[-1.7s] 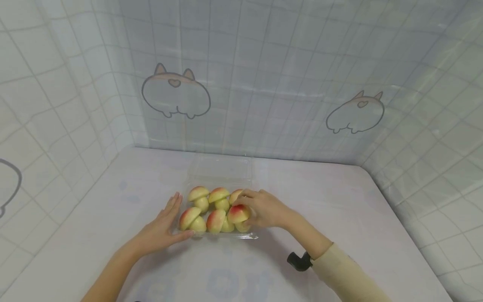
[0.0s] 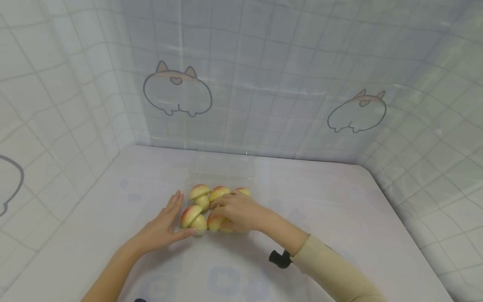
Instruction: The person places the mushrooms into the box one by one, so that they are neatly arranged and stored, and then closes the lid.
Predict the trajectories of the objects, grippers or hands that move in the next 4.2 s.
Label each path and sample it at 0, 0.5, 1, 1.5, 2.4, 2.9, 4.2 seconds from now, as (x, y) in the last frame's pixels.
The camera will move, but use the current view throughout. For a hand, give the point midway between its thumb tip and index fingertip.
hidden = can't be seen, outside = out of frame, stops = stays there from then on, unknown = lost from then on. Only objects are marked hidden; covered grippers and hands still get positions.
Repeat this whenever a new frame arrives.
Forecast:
right hand: (209, 226) (210, 218) (219, 204) (233, 218) (217, 216) (207, 223) (207, 217)

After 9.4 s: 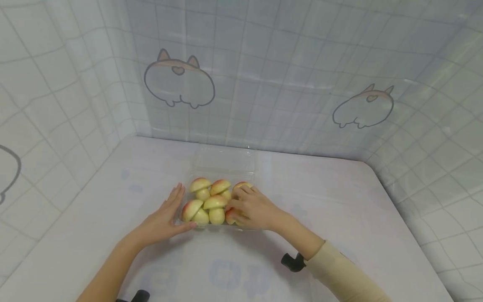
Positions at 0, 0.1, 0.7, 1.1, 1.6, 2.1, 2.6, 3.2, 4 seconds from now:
right hand: (221, 216) (221, 217) (221, 209) (212, 209) (209, 206) (207, 204) (209, 213) (219, 202) (233, 211)

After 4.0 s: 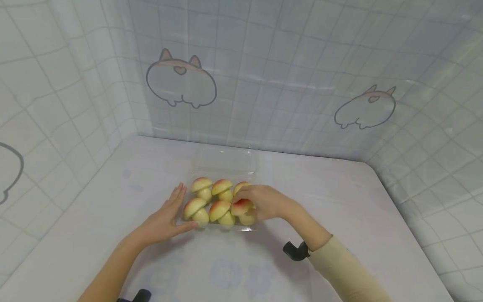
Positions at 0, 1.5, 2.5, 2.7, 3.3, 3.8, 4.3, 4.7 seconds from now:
right hand: (235, 211) (236, 212) (238, 210) (237, 212) (241, 207) (244, 205) (252, 202) (257, 193)

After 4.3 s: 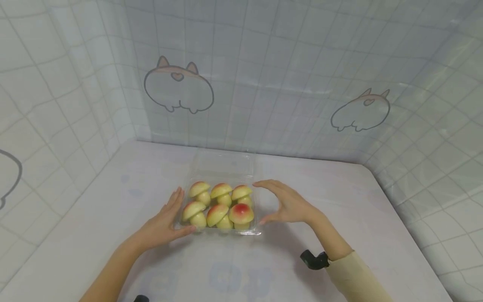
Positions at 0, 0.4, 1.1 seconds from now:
right hand: (250, 205) (255, 196) (252, 176)

